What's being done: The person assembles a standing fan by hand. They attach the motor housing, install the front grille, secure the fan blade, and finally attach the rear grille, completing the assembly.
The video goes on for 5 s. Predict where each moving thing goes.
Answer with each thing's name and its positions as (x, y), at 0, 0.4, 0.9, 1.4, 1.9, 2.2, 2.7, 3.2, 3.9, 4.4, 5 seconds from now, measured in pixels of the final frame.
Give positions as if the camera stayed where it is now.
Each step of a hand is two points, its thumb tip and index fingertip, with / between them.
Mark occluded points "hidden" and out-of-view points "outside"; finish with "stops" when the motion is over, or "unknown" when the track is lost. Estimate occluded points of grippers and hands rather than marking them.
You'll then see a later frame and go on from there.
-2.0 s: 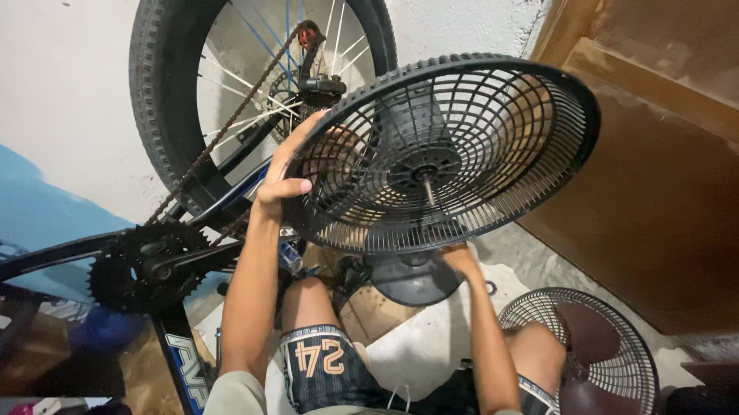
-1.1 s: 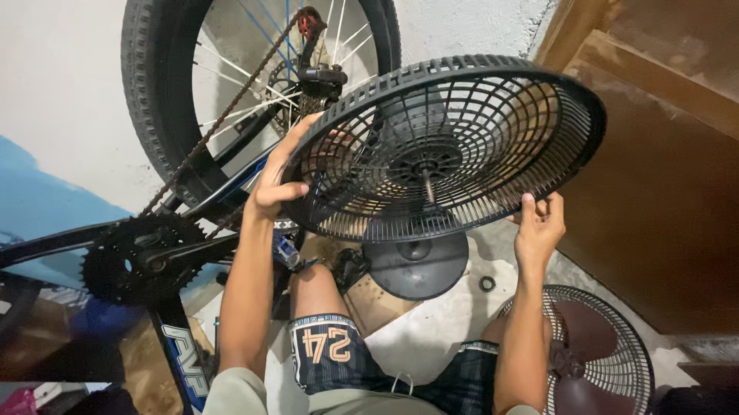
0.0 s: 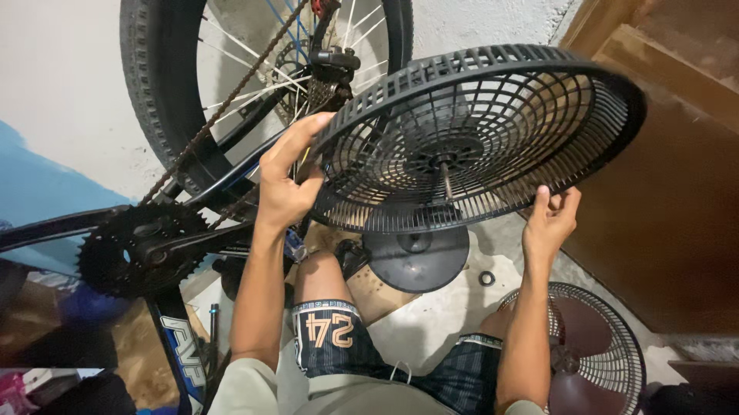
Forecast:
black standing fan with rear grille: (448, 148) (456, 143) (463, 178) stops
black plastic ring nut: (486, 278) (486, 278) (486, 278) (486, 278) (486, 278) (506, 283) (509, 286) (505, 267) (568, 284) (577, 290) (564, 278)
left hand: (318, 168)/(323, 119) (325, 169)/(306, 119) (380, 248)/(379, 244) (445, 239)/(446, 216) (439, 296)/(447, 282) (419, 318)/(426, 307) (447, 329)/(451, 323) (446, 320)/(450, 316) (484, 304)/(499, 287) (489, 317)/(499, 297) (490, 302)/(503, 292)
right hand: (544, 189)/(554, 185) (542, 189)/(556, 185) (554, 216)/(580, 209) (549, 251)/(572, 241) (509, 287)/(515, 285) (480, 302)/(486, 283) (486, 302)/(487, 294) (477, 285)/(487, 274) (509, 335)/(522, 304) (507, 331)/(519, 303) (493, 319)/(534, 293)

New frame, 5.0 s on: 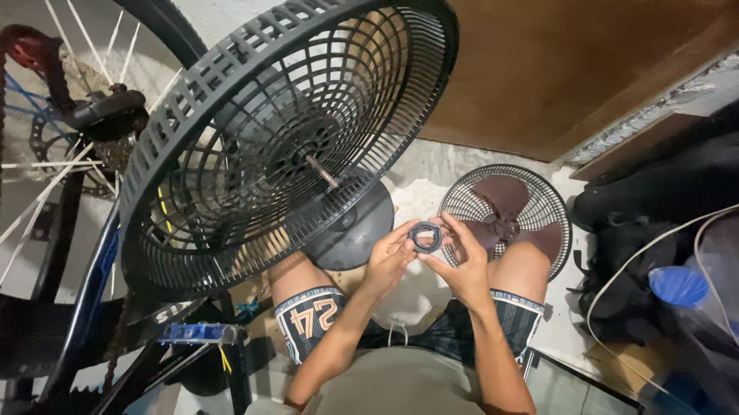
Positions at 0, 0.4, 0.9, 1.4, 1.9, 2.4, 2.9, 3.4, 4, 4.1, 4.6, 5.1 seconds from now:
black standing fan with rear grille: (296, 148) (296, 148) (296, 148) (297, 144) (296, 141) (301, 139) (300, 140) (289, 138) (244, 158) (244, 158) (241, 158) (229, 160)
black plastic ring nut: (425, 237) (416, 236) (343, 244) (55, 288) (20, 266) outside (59, 252) outside outside outside outside (5, 272)
left hand: (411, 241)/(420, 220) (410, 243)/(417, 222) (373, 249)/(378, 229) (303, 245)/(304, 235) (245, 199)/(246, 189) (237, 195)/(238, 185) (233, 198)/(236, 189) (259, 242)/(264, 234) (303, 252)/(306, 226) (281, 240)/(292, 212) (269, 209)/(286, 183) (259, 213)/(278, 184)
right hand: (420, 256)/(442, 211) (420, 256)/(438, 221) (373, 247)/(387, 218) (278, 211)/(289, 184) (264, 195)/(269, 169) (265, 191)/(261, 165) (258, 180)/(285, 165) (248, 193)/(261, 156) (248, 195)/(264, 163) (249, 196)/(263, 166) (239, 198)/(264, 165) (247, 180)/(265, 175)

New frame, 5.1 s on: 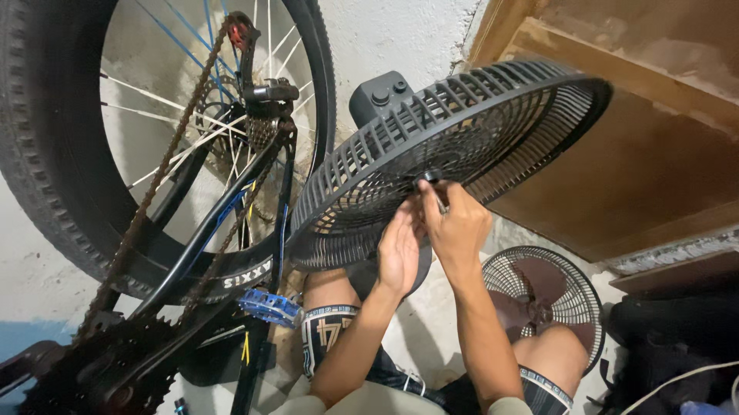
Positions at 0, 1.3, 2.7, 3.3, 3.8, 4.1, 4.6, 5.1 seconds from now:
left hand: (397, 215)/(417, 196) (401, 219)/(421, 199) (380, 214)/(414, 199) stops
right hand: (423, 183)/(439, 184) (417, 191)/(452, 178) (422, 196)/(445, 176) (421, 192)/(446, 177) (421, 196)/(443, 171) (421, 184)/(447, 178) (415, 189)/(441, 168) (420, 183)/(451, 174)

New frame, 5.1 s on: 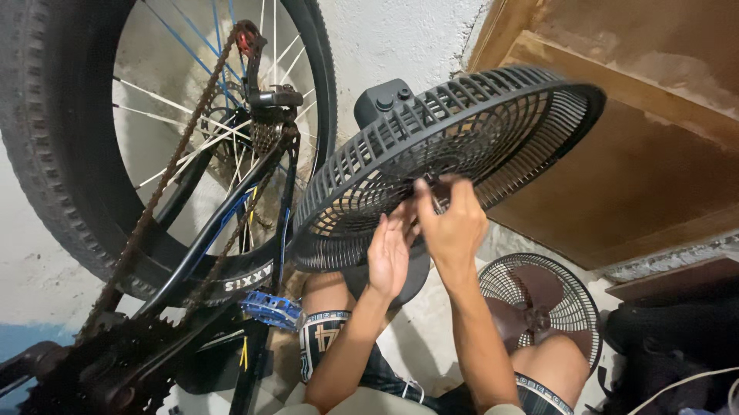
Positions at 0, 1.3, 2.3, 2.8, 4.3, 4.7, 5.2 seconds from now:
black standing fan with rear grille: (430, 166) (430, 168) (441, 178) stops
maroon three-blade fan propeller: (536, 318) (536, 318) (536, 318) (536, 318) (545, 287) (566, 281) (574, 290)
left hand: (381, 217)/(409, 200) (382, 219)/(409, 201) (399, 241)/(418, 225) (404, 299)/(415, 296) (421, 293)/(424, 288) (500, 303)/(499, 280) (553, 314)/(547, 285)
right hand: (417, 186)/(447, 176) (413, 192)/(441, 174) (428, 262)/(458, 241) (497, 325)/(492, 325) (547, 295)/(547, 288) (589, 321)/(578, 315) (590, 346)/(576, 328)

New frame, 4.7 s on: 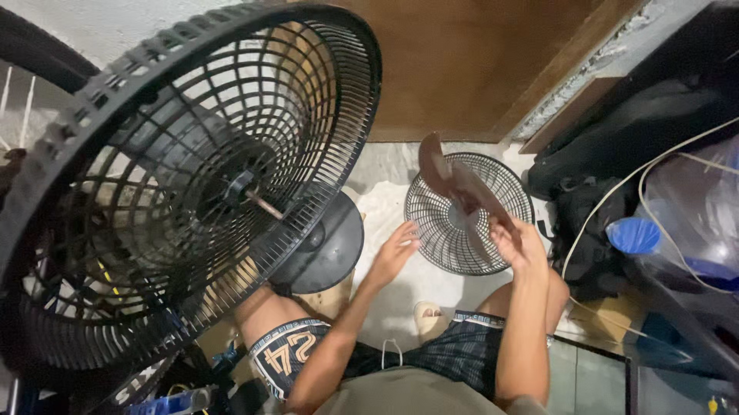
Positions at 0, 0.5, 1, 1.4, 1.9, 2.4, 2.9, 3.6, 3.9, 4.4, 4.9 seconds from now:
black standing fan with rear grille: (222, 184) (222, 184) (222, 184) (222, 184) (222, 184) (222, 184) (222, 184) (271, 182) (255, 192) (251, 192) (246, 195)
maroon three-blade fan propeller: (465, 194) (460, 209) (478, 220) (480, 237) (471, 255) (468, 265) (408, 255) (333, 265) (338, 265) (402, 263) (403, 269)
left hand: (416, 245)/(410, 220) (464, 232)/(454, 204) (472, 236)/(471, 211) (482, 260)/(480, 231) (479, 279)/(473, 248) (433, 314)/(424, 281) (303, 307)/(288, 292) (266, 308)/(245, 299) (260, 331)/(251, 336) (250, 233)/(267, 224) (250, 232)/(263, 225)
right hand: (507, 216)/(496, 215) (501, 251)/(486, 238) (517, 279)/(499, 265) (476, 262)/(460, 249) (456, 301)/(446, 281) (473, 273)/(470, 246) (426, 279)/(426, 246) (355, 285)/(354, 250) (356, 278)/(358, 249) (408, 278)/(418, 252) (412, 283)/(417, 257)

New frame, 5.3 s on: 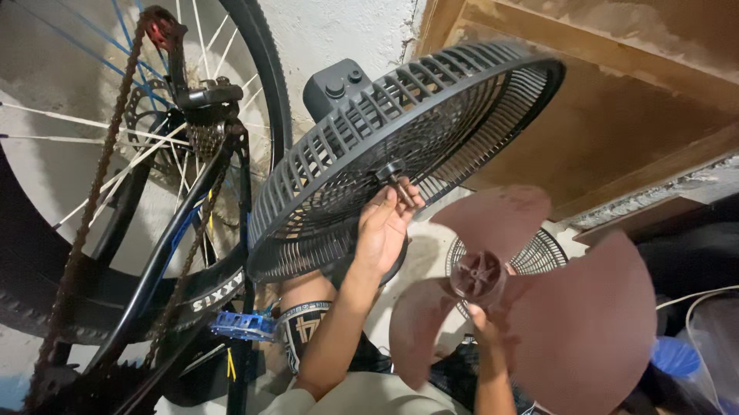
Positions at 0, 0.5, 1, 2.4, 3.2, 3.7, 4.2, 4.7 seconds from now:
black standing fan with rear grille: (390, 161) (396, 158) (404, 159) (418, 163) (422, 170) (418, 169) (414, 167) (387, 162)
maroon three-blade fan propeller: (478, 277) (468, 270) (459, 245) (435, 219) (423, 215) (408, 203) (406, 198) (390, 201)
left hand: (389, 192)/(403, 185) (397, 194)/(406, 184) (404, 195)/(414, 185) (320, 279)/(312, 280) (326, 268)/(330, 285) (312, 280)/(315, 278) (320, 279)/(320, 281) (305, 270)/(303, 272)
right hand: (483, 295)/(490, 265) (479, 296)/(490, 265) (471, 260)/(489, 229) (426, 238)/(443, 230) (411, 236)/(435, 227) (392, 219)/(430, 200) (390, 213)/(421, 197) (401, 227)/(436, 176)

